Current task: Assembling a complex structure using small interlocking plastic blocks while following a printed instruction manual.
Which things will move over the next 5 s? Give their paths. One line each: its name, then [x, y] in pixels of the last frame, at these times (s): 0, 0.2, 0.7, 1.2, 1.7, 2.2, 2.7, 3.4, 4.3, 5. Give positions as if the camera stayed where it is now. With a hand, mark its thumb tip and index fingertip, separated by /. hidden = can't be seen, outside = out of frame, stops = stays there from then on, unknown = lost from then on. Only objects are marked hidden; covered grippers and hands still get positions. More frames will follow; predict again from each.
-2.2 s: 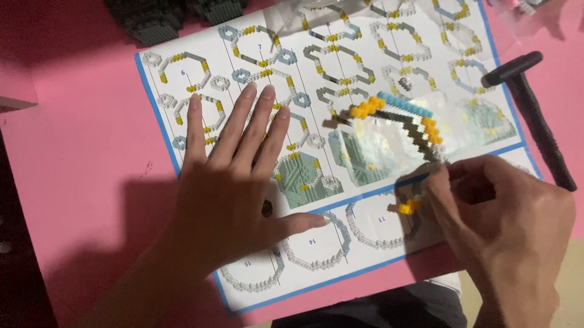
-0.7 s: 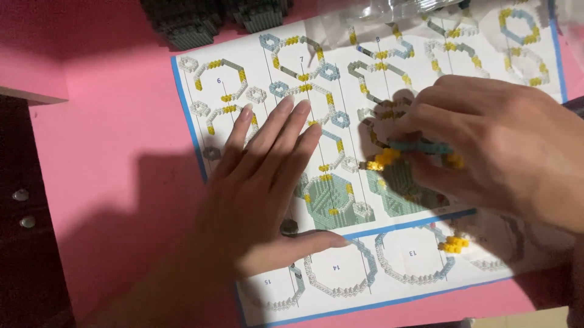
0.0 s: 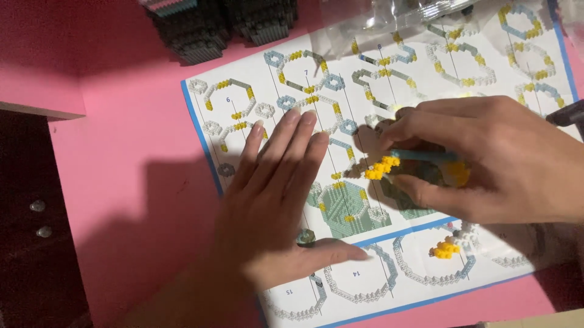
curved yellow, blue and white block assembly: [447, 159] [445, 158] [443, 157] [421, 234] [416, 232] [411, 207] [416, 212] [418, 216] [457, 254] [390, 234]
tiny white block: hidden hidden hidden hidden hidden hidden hidden outside hidden [385, 251]
left hand: [374, 261]/[326, 135] [370, 273]/[323, 139] [85, 283]/[194, 158] [371, 277]/[364, 214] [347, 224]/[350, 217] [329, 196]/[341, 194] [334, 200]/[347, 201] [336, 204]/[347, 203] [369, 232]/[380, 234] [372, 250]/[390, 231]
right hand: [400, 184]/[378, 142] [393, 193]/[374, 156] [397, 191]/[381, 146] [383, 267]/[372, 243] [517, 282]/[514, 217] outside outside outside [421, 172]/[412, 147] [390, 256]/[387, 258]

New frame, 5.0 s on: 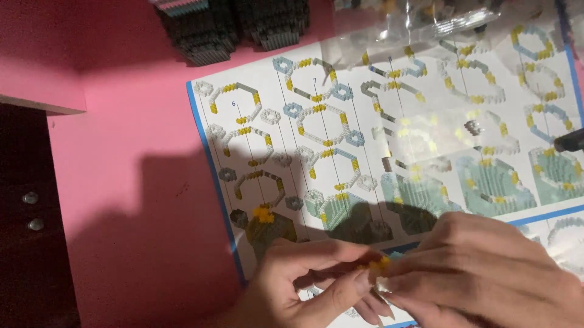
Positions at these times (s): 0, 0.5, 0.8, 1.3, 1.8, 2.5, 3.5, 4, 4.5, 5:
curved yellow, blue and white block assembly: [387, 262] [447, 277] [386, 278] [430, 262] [424, 245] [416, 256] [410, 259] [408, 256] [414, 252] [415, 258]
tiny white block: [382, 285] hidden hidden hidden hidden hidden [364, 259] [367, 262] [363, 262] [370, 267]
left hand: [368, 280]/[387, 259] [377, 286]/[396, 275] [367, 271]/[387, 281] [355, 265]/[373, 266] [362, 274]/[363, 264] [348, 250]/[356, 237] [355, 271]/[361, 255] [355, 272]/[359, 248] [355, 260]/[362, 247] [357, 274]/[361, 261]
right hand: [387, 292]/[383, 292] [390, 306]/[374, 273] [373, 320]/[378, 260] [408, 287]/[397, 266] [411, 263]/[391, 250] [404, 293]/[380, 256] [402, 283]/[388, 273] [398, 278]/[385, 268] [399, 270]/[391, 268] [397, 279]/[384, 269]

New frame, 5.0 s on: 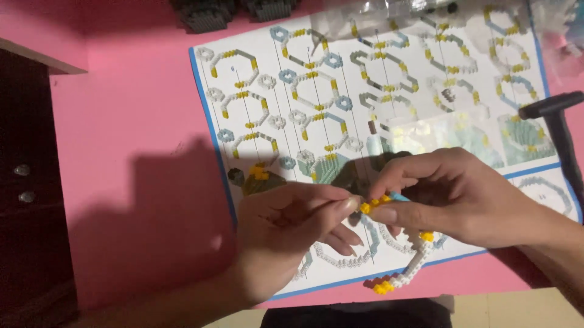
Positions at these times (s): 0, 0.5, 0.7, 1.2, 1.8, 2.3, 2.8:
curved yellow, blue and white block assembly: [396, 199] [396, 198] [397, 191] [391, 195] [387, 195] [386, 194] [383, 192]
left hand: [345, 209]/[349, 200] [333, 208]/[343, 195] [333, 209]/[343, 193] [338, 214]/[345, 204] [338, 212]/[345, 203] [334, 208]/[343, 198] [330, 201]/[342, 192]
right hand: [380, 217]/[369, 211] [382, 215]/[372, 213] [383, 205]/[369, 206] [371, 204]/[372, 225] [371, 205]/[367, 223] [370, 203]/[367, 221] [366, 202]/[363, 217]

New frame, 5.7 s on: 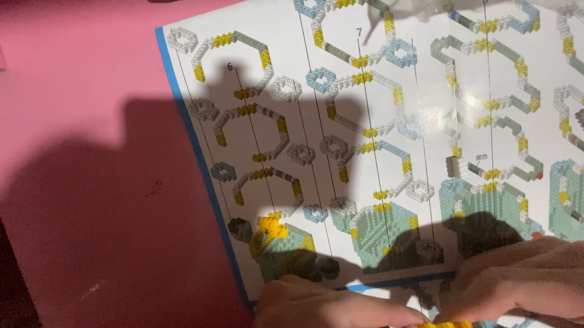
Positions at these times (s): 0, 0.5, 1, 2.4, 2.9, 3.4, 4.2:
curved yellow, blue and white block assembly: [447, 324] outside outside outside outside outside outside

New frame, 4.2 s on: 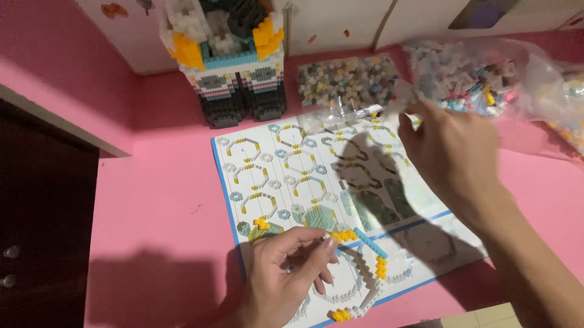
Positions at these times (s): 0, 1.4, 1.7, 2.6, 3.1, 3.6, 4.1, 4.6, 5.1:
curved yellow, blue and white block assembly: [380, 255] [357, 234] [359, 221] [372, 207] [365, 226] [360, 218] [358, 216] [386, 221] [379, 225]
tiny white block: hidden hidden [337, 241] [328, 237] [325, 233] [323, 230] hidden hidden hidden
left hand: [333, 245]/[334, 246] [344, 256]/[347, 257] [337, 246]/[344, 240] [333, 244]/[329, 238] [331, 242]/[330, 229] [330, 240]/[327, 229] [333, 242]/[332, 234] [340, 190]/[341, 176] [335, 196]/[338, 182]
right hand: [404, 119]/[401, 118] [357, 249]/[345, 242] [360, 239]/[353, 237] [364, 219]/[359, 222] [353, 236]/[348, 236] [350, 227]/[345, 233] [348, 223]/[347, 233] [367, 185]/[361, 189] [364, 192]/[356, 198]

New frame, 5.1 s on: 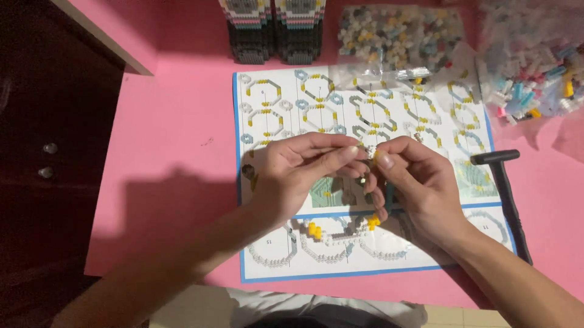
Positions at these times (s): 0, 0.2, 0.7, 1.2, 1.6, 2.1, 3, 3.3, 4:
curved yellow, blue and white block assembly: [388, 199] [387, 196] [387, 204] [385, 205] [377, 208] stops
left hand: [348, 158]/[356, 145] [352, 167]/[360, 156] [346, 158]/[350, 142] [345, 157]/[351, 154] [344, 156]/[351, 144] [348, 158]/[353, 147] [348, 159]/[352, 148] [347, 159]/[352, 148] [337, 151]/[354, 147]
right hand: [381, 161]/[371, 166] [381, 161]/[374, 167] [374, 167]/[368, 174] [372, 162]/[365, 171] [368, 162]/[358, 170] stops

